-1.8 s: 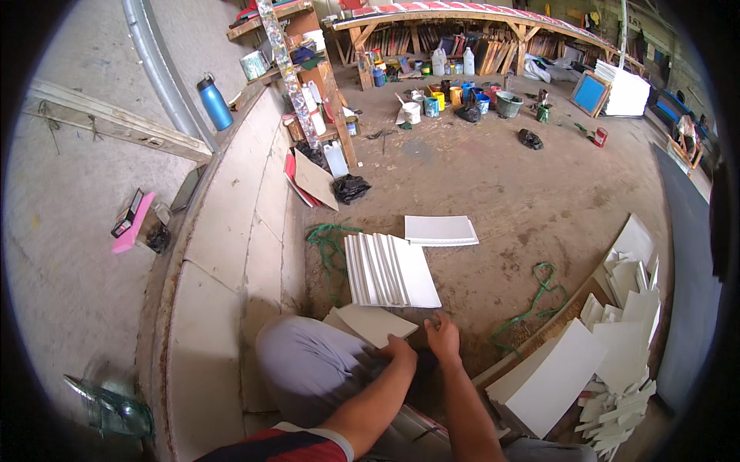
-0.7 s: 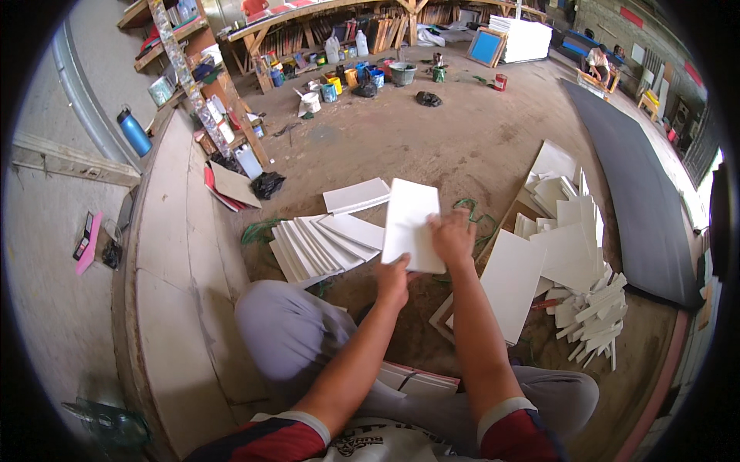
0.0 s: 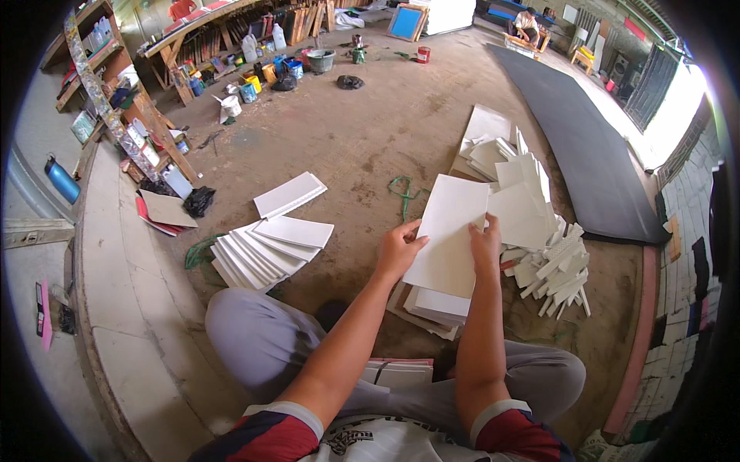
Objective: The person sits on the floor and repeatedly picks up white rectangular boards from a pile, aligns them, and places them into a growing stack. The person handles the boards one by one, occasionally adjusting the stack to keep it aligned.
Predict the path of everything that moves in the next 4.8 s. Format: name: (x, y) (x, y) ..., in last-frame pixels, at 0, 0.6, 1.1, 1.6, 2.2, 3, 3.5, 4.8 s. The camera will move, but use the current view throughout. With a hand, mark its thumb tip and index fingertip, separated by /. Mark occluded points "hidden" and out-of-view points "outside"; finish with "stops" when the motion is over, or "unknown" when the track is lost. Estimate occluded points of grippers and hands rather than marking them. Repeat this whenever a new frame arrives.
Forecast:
white rectangular board: (449, 234) (456, 256) (454, 257) (456, 253) (456, 253) (456, 253) (456, 253) hidden
white rectangular board: (295, 231) (295, 231) (295, 231) (295, 231) (300, 220) (328, 211) (346, 206) (458, 255)
left hand: (428, 239)/(417, 222) (443, 261)/(434, 248) (440, 262)/(432, 246) (394, 229)/(390, 229) (321, 234)/(325, 244) (331, 258)/(329, 254) (327, 255)/(328, 245) (442, 254)/(435, 247)
right hand: (469, 224)/(481, 213) (477, 245)/(489, 239) (475, 245)/(487, 239) (413, 225)/(424, 212) (352, 252)/(361, 247) (326, 238)/(332, 220) (358, 228)/(385, 206) (485, 252)/(496, 247)

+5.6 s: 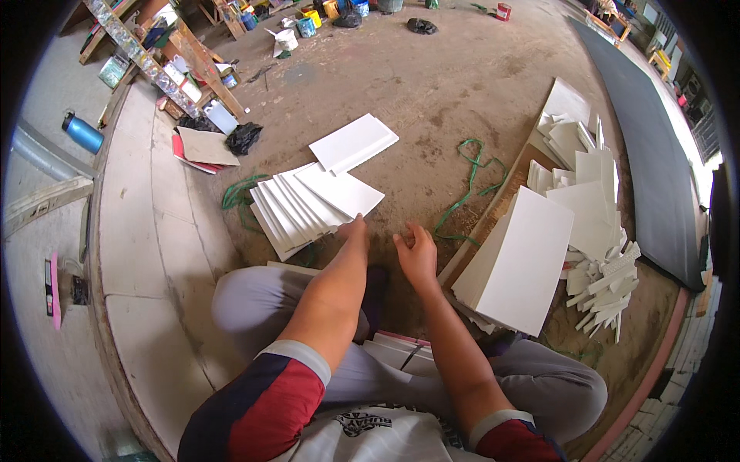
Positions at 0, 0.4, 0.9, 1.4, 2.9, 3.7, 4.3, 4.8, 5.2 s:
white rectangular board: (341, 191) (319, 181) (391, 180) (383, 182) (524, 262) (526, 256) stops
white rectangular board: hidden hidden (319, 201) (319, 201) (319, 201) (319, 201) (319, 201) (344, 192) (388, 192)
left hand: (359, 212)/(351, 221) (327, 192)/(325, 192) (379, 217)/(379, 205) (369, 219)/(371, 209) (510, 261)/(506, 246) (489, 232)/(476, 218) (340, 221)/(344, 231) (350, 209)/(351, 216) (358, 219)/(351, 228)
right hand: (397, 236)/(409, 223) (397, 227)/(407, 216) (406, 221)/(419, 211) (401, 219)/(424, 202) (551, 257)/(563, 245) (528, 236)/(546, 219) (387, 233)/(400, 218) (396, 225)/(406, 194) (392, 244)/(392, 210)

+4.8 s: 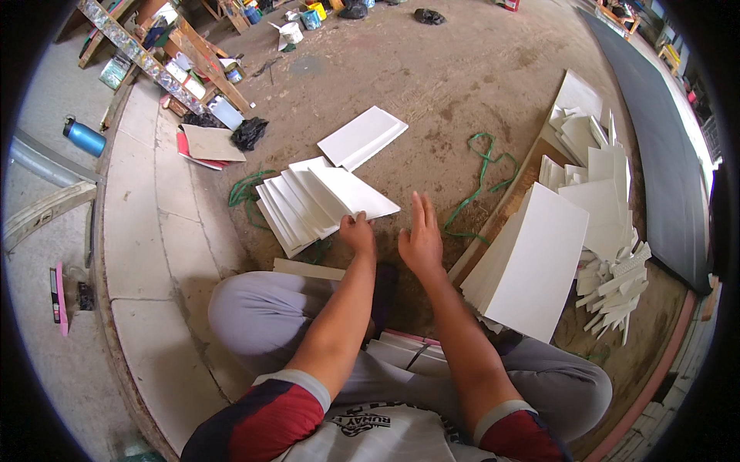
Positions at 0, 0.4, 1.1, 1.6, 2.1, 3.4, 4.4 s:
white rectangular board: (353, 193) (398, 194) (466, 176) (548, 265) (537, 267) (541, 251) (541, 251)
left hand: (359, 210)/(359, 217) (366, 222)/(358, 231) (427, 176)/(415, 143) (528, 271)/(520, 249) (520, 271)/(519, 253) (391, 177)/(390, 187) (369, 163)/(365, 174)
right hand: (405, 229)/(415, 197) (400, 247)/(401, 213) (496, 228)/(521, 197) (575, 280)/(583, 275) (568, 285)/(577, 282) (424, 203)/(437, 196) (418, 219)/(425, 212)

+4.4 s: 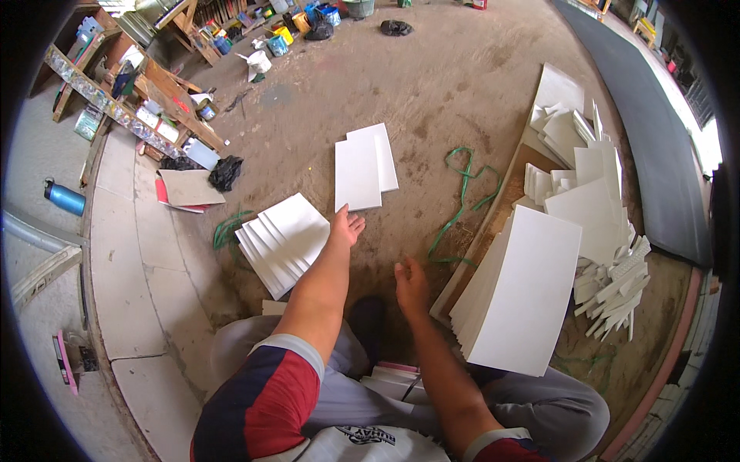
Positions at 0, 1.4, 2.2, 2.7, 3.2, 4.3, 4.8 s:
white rectangular board: (357, 174) (371, 233) (518, 259) (521, 289) (527, 290) (535, 273) (535, 273)
left hand: (346, 202)/(345, 212) (330, 264)/(337, 244) (485, 311)/(484, 276) (504, 319)/(502, 306) (505, 323)/(499, 308) (478, 283)/(465, 265) (356, 203)/(345, 208)
right hand: (396, 266)/(405, 255) (363, 275)/(387, 248) (556, 315)/(581, 293) (553, 334)/(576, 318) (555, 338)/(577, 323) (523, 330)/(550, 309) (365, 280)/(381, 260)

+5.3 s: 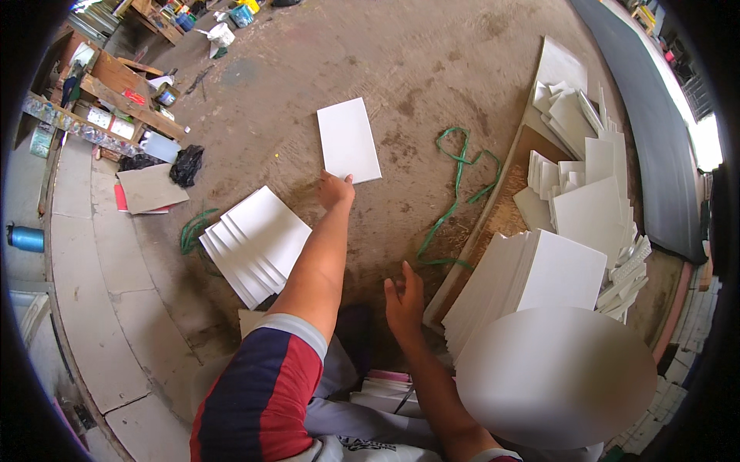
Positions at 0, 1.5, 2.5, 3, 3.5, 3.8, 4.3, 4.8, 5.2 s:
white rectangular board: (349, 141) (387, 314) (545, 363) (536, 361) (543, 348) stops
white rectangular board: (273, 226) (273, 226) (273, 226) (273, 226) (273, 226) (273, 226) (285, 236) (321, 224) (348, 245)
left hand: (350, 178)/(323, 177) (331, 387)/(301, 340) (518, 415)/(520, 388) (509, 417)/(508, 392) (475, 381)/(468, 357) (348, 310)/(350, 305) (291, 282)/(294, 286) (322, 292)/(328, 281) (314, 326)/(318, 308)
right hand: (388, 282)/(405, 263) (414, 406)/(468, 385) (574, 402)/(585, 387) (564, 401)/(577, 387) (538, 448)/(561, 428) (353, 373)/(368, 341) (371, 317)/(385, 295) (332, 345)/(350, 308) (352, 316)/(376, 287)

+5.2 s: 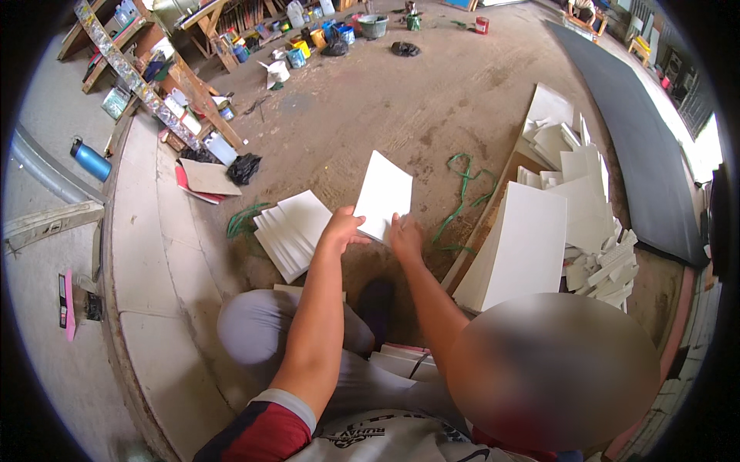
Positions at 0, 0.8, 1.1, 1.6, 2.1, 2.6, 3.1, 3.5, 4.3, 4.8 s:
white rectangular board: (383, 196) (513, 221) (534, 257) (525, 256) (529, 241) stops
white rectangular board: (308, 217) (308, 217) (308, 217) (308, 217) (308, 217) (318, 216) (320, 209) (328, 201) (385, 191) (422, 162)
left hand: (365, 216)/(367, 210) (490, 214)/(481, 196) (512, 249)/(505, 242) (505, 255)/(500, 239) (474, 218)/(463, 211) (336, 234)/(319, 243) (332, 238)/(317, 242) (332, 226)/(319, 228) (355, 209)/(353, 205) (390, 145)/(384, 128)
right hand: (389, 218)/(404, 203) (547, 241)/(555, 232) (562, 272)/(574, 265) (554, 273)/(564, 267) (523, 234)/(536, 219) (381, 252)/(392, 237) (390, 242)/(400, 231) (393, 241)/(403, 231) (394, 235)/(399, 210) (464, 207)/(481, 177)

